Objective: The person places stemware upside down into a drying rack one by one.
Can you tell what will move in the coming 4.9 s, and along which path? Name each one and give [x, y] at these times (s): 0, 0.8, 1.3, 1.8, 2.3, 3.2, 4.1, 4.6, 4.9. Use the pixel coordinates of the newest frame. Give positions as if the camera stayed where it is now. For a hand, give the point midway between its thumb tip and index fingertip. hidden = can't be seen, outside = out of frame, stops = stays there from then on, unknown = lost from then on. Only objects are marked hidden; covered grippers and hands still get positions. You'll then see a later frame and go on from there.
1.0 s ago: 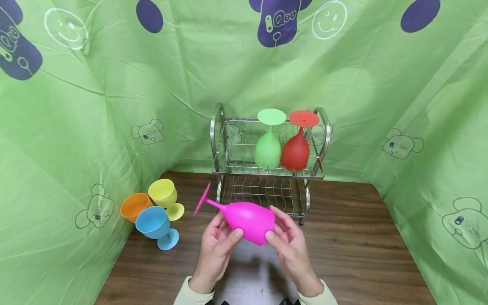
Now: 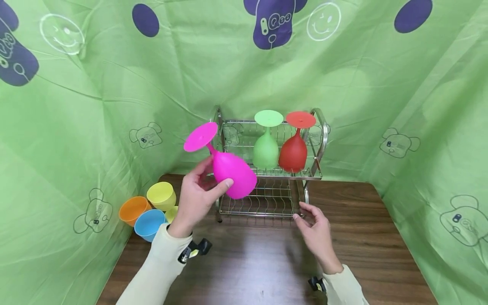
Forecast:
pink plastic goblet: [227, 168] [235, 139] [236, 142] stops
left hand: [224, 167] [231, 136] [234, 139] [236, 141] [236, 141] [192, 169] [131, 231] [145, 235] [150, 231]
right hand: [297, 211] [305, 206] stops

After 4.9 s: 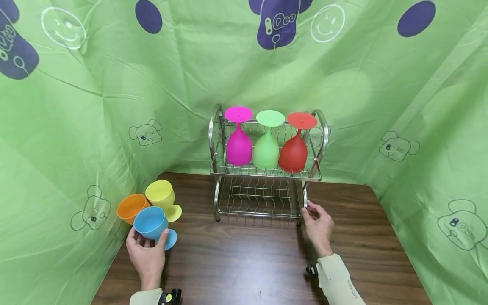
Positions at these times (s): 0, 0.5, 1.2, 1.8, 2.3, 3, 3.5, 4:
blue plastic goblet: [154, 226] [155, 226] [166, 223] [215, 231] [241, 246] [250, 253] [251, 247] [251, 226]
left hand: [148, 229] [149, 229] [162, 225] [212, 232] [244, 248] [253, 257] [253, 250] [231, 227]
right hand: [305, 207] [305, 207] [304, 207] [281, 225] [269, 244] [264, 255] [266, 250] [272, 235]

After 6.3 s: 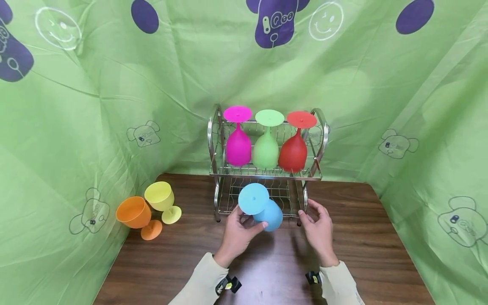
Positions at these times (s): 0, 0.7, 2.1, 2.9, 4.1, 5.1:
blue plastic goblet: [263, 210] [271, 200] [284, 198] stops
left hand: [261, 213] [269, 201] [282, 199] [281, 197] [175, 213] [126, 223]

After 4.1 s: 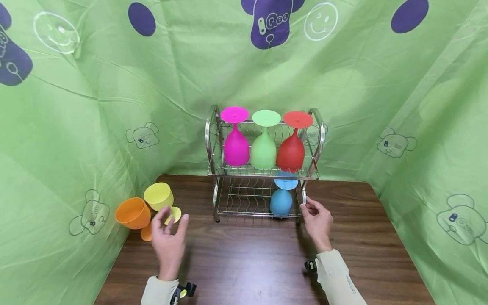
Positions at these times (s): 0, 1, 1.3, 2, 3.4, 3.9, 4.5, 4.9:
orange plastic goblet: [136, 217] [136, 217] [135, 217] [132, 220] [236, 226] [247, 235] [248, 236] [250, 227]
left hand: [174, 213] [126, 224] [130, 221] [126, 226] [233, 230] [251, 238] [250, 238] [238, 229]
right hand: [304, 203] [304, 203] [304, 203] [304, 203] [268, 229] [260, 235] [261, 237] [268, 229]

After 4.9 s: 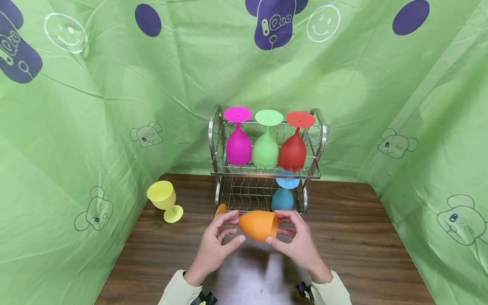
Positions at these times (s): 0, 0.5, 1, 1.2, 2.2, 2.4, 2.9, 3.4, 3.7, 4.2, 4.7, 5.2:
orange plastic goblet: [252, 225] [248, 215] [247, 215] [247, 215] [247, 200] [247, 196] [250, 194] [256, 194] [258, 194] stops
left hand: [240, 226] [234, 222] [240, 214] [241, 213] [242, 200] [242, 196] [246, 193] [254, 192] [257, 194] [258, 193] [260, 194] [255, 198]
right hand: [270, 227] [270, 223] [270, 222] [270, 221] [300, 209] [304, 206] stops

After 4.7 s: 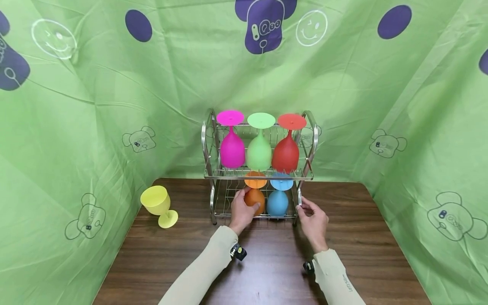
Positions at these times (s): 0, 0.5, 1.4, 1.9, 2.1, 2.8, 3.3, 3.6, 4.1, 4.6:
yellow plastic goblet: [158, 204] [158, 204] [158, 204] [158, 204] [156, 203] [157, 202] [157, 202] [168, 205] [214, 222] [243, 239]
left hand: [255, 196] [250, 201] [171, 204] [146, 205] [149, 204] [154, 203] [154, 203] [164, 206] [212, 225] [246, 242]
right hand: [300, 203] [299, 203] [300, 203] [300, 204] [300, 203] [300, 204] [300, 204] [299, 207] [280, 217] [261, 238]

